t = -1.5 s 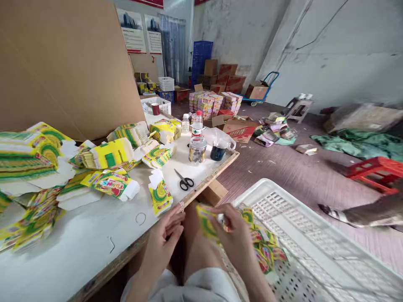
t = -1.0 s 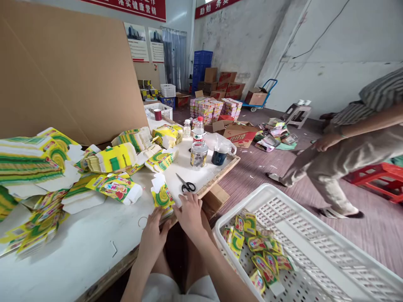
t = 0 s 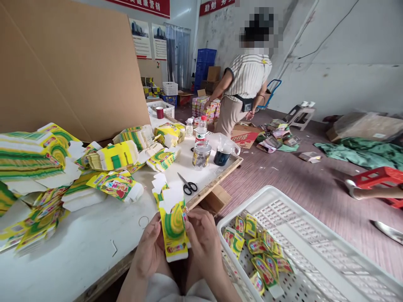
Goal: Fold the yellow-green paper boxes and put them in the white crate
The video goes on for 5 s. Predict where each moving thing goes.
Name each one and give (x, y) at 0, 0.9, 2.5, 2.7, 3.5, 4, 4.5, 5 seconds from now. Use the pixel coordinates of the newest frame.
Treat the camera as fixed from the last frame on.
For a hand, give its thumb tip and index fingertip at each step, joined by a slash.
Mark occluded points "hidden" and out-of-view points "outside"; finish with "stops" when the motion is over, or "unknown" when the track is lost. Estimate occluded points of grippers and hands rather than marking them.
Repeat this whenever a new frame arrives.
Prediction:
yellow-green paper box: (174, 226) (180, 253) (191, 249) (191, 252) (190, 248) (203, 249) hidden hidden
right hand: (184, 222)/(181, 220) (190, 224)/(188, 227) (199, 226)/(196, 220) (205, 227)/(194, 223) (196, 233)/(192, 218) (204, 226)/(200, 221) (210, 209)/(208, 203) (174, 198)/(173, 198)

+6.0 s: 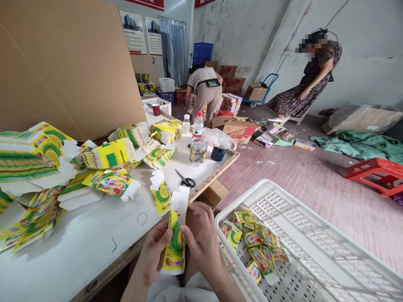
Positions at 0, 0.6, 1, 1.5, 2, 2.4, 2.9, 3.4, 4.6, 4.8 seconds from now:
yellow-green paper box: (176, 237) (181, 231) (185, 250) (183, 243) (183, 243) (181, 242) (183, 247) (188, 248) hidden hidden
yellow-green paper box: (161, 194) (161, 194) (161, 194) (161, 194) (161, 194) (161, 194) (161, 194) (161, 194) (162, 209) (165, 217)
left hand: (173, 226)/(179, 215) (174, 226)/(165, 205) (180, 241)/(177, 221) (179, 235)/(178, 215) (180, 235)/(181, 214) (181, 235)/(180, 214) (180, 237)/(179, 214) (186, 230)/(190, 222) (156, 208)/(164, 202) (163, 212)/(168, 204)
right hand: (184, 222)/(185, 206) (189, 220)/(187, 208) (188, 221)/(186, 228) (190, 223)/(183, 218) (189, 228)/(186, 215) (189, 228)/(184, 214) (189, 221)/(186, 216) (193, 223)/(192, 226) (175, 208)/(175, 211) (177, 217)/(178, 219)

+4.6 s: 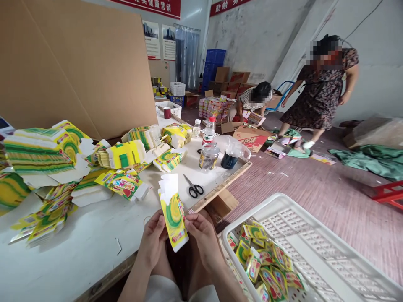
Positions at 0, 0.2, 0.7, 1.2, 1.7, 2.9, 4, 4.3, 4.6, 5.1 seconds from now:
yellow-green paper box: (174, 217) (178, 227) (183, 243) (194, 218) (202, 218) (196, 255) (200, 262) (204, 263) (219, 270) hidden
left hand: (165, 214)/(172, 208) (173, 219)/(177, 211) (181, 227)/(184, 221) (186, 215)/(188, 209) (193, 224)/(180, 203) (194, 252)/(190, 221) (195, 250)/(194, 228) (200, 251)/(201, 230) (213, 243)/(219, 240) (174, 216)/(177, 209)
right hand: (185, 216)/(183, 218) (186, 226)/(187, 228) (192, 227)/(192, 213) (190, 217)/(189, 216) (203, 219)/(206, 212) (202, 229)/(197, 218) (200, 235)/(195, 226) (204, 233)/(198, 231) (221, 240)/(215, 238) (196, 206)/(194, 205)

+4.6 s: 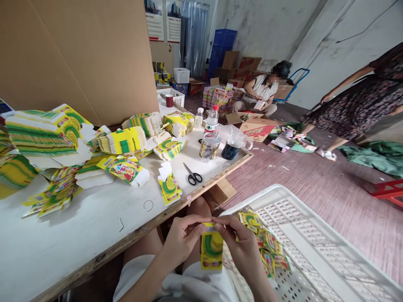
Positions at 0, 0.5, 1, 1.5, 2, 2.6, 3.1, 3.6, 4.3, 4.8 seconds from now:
yellow-green paper box: (169, 186) (169, 184) (172, 183) (176, 209) (183, 222) (186, 225) (189, 218) (190, 220) (194, 235) (193, 232)
left hand: (208, 225)/(214, 222) (173, 200)/(176, 194) (166, 195)/(164, 188) (167, 204)/(176, 201) (179, 219)/(186, 210) (183, 217)/(187, 205) (185, 214)/(185, 204) (182, 217)/(176, 196) (189, 233)/(182, 201) (189, 227)/(192, 205)
right hand: (216, 223)/(210, 221) (194, 193)/(192, 191) (182, 186)/(182, 187) (181, 212)/(183, 219) (192, 215)/(188, 210) (194, 214)/(205, 197) (191, 214)/(192, 222) (198, 213)/(202, 201) (202, 212)/(200, 204) (197, 220)/(195, 206)

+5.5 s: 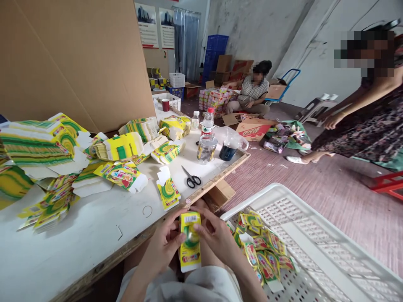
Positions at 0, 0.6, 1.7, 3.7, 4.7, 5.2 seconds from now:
yellow-green paper box: (190, 241) (204, 239) hidden hidden hidden hidden
yellow-green paper box: (168, 190) (168, 190) (163, 203) (180, 228) (185, 239) (184, 240)
left hand: (187, 233)/(187, 209) (187, 221)/(190, 207) (156, 206)/(160, 204) (177, 223)/(173, 202) (183, 231)/(182, 212) (183, 229)/(181, 210)
right hand: (193, 223)/(189, 210) (212, 217)/(206, 215) (180, 199)/(179, 206) (192, 216)/(191, 201) (194, 217)/(187, 210) (191, 226)/(188, 210)

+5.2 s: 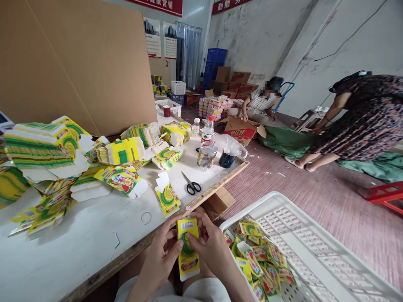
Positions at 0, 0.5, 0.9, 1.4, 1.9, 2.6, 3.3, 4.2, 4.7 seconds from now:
yellow-green paper box: (167, 197) (167, 197) (167, 197) (167, 197) (167, 197) (167, 197) (169, 195) (171, 220) (177, 243)
left hand: (184, 237)/(182, 216) (181, 235)/(181, 215) (185, 237)/(184, 215) (186, 237)/(186, 216) (190, 239)/(187, 220) (186, 225)/(189, 220) (176, 211)/(175, 203) (159, 212)/(171, 207) (175, 229)/(180, 215)
right hand: (191, 234)/(189, 216) (195, 227)/(191, 215) (196, 231)/(191, 216) (195, 231)/(191, 217) (197, 222)/(195, 221) (199, 222)/(198, 214) (206, 211)/(204, 210) (183, 219)/(181, 222) (185, 226)/(185, 209)

